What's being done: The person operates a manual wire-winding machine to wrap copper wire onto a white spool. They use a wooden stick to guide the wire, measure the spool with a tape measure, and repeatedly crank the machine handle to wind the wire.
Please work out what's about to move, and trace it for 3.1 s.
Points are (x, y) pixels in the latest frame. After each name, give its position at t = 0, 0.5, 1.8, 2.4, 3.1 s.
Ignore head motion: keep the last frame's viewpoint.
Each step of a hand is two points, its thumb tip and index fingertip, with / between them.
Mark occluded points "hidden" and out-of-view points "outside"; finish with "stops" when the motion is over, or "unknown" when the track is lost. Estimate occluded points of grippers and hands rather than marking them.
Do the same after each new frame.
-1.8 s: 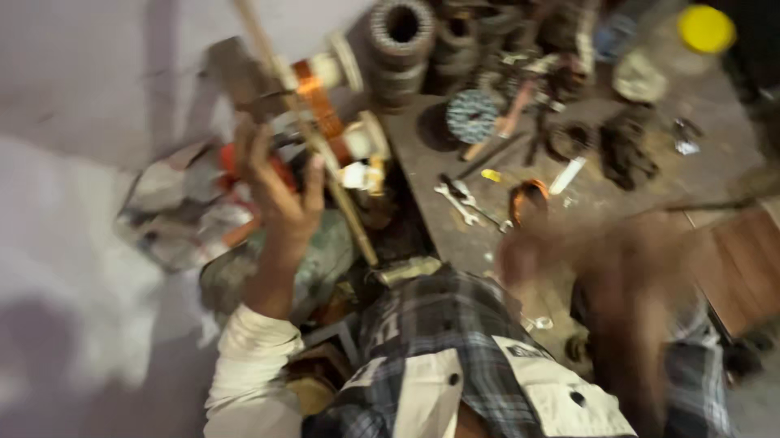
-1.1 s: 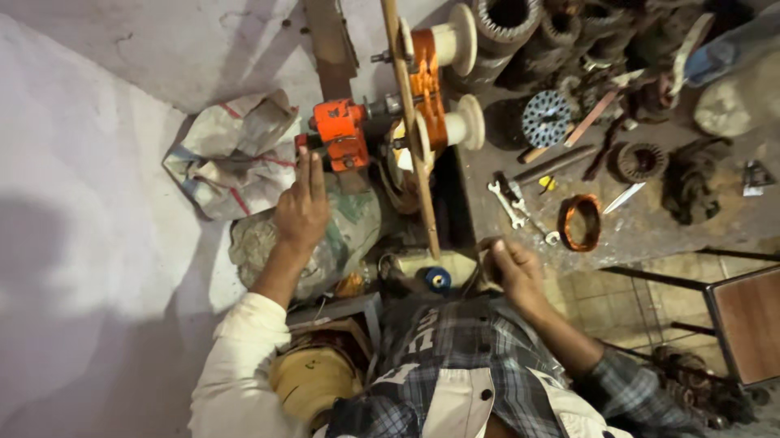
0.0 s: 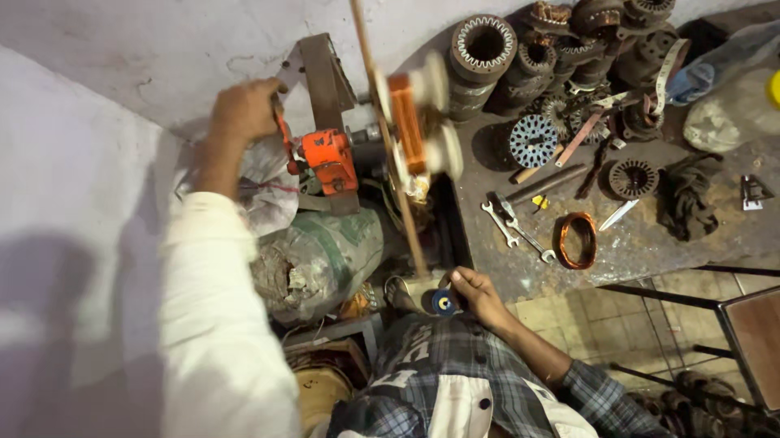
orange winding machine crank handle: (282, 122) (298, 190) (297, 153) (292, 135) (288, 128)
left hand: (284, 111)/(289, 87) (304, 224)/(300, 217) (316, 149)/(310, 143) (294, 106)/(279, 78) (288, 101)/(274, 69)

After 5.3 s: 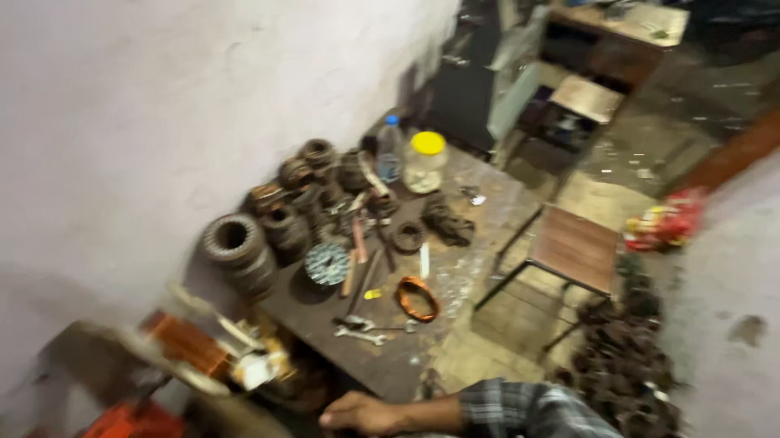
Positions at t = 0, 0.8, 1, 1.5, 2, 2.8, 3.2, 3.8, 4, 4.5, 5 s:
white spools with copper wire on wooden bar: (189, 344) (198, 336) (191, 331) (197, 335) (209, 343) (197, 336) (197, 327) (196, 331) (193, 325) (203, 338) (212, 334)
left hand: (101, 405)/(80, 404) (48, 423)/(12, 417) outside (33, 423)/outside outside outside (102, 421)/(54, 426) (30, 419)/outside outside outside outside
right hand: (320, 419)/(329, 436) (327, 411)/(340, 430) (328, 410)/(339, 431) (331, 412)/(342, 431) (331, 411)/(343, 429) (330, 412)/(344, 429) (327, 410)/(339, 429) (326, 410)/(339, 429) (326, 409)/(338, 428) (325, 409)/(340, 428) (327, 409)/(343, 421)

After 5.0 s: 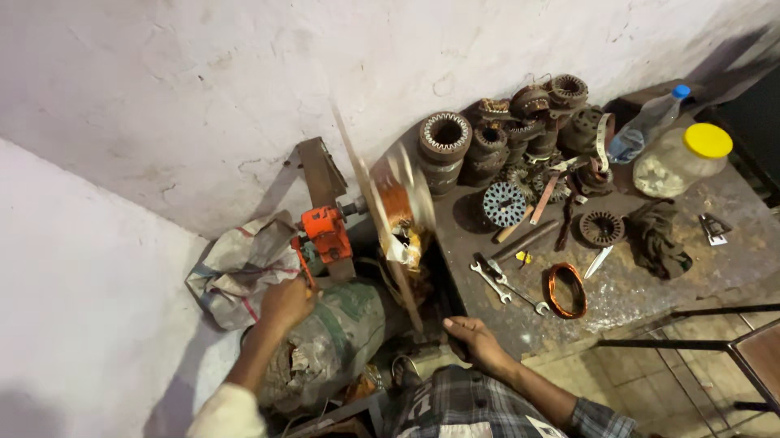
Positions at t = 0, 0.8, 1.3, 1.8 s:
orange winding machine crank handle: (305, 265) (302, 240) (292, 250) (287, 209)
white spools with copper wire on wooden bar: (395, 204) (398, 205) (395, 187) (393, 185)
left hand: (317, 293)/(309, 287) (314, 234)/(298, 229) (286, 259)/(270, 227) (291, 180)/(274, 170)
right hand: (446, 319)/(453, 338) (450, 305)/(456, 333) (445, 301)/(453, 332) (444, 296)/(452, 326)

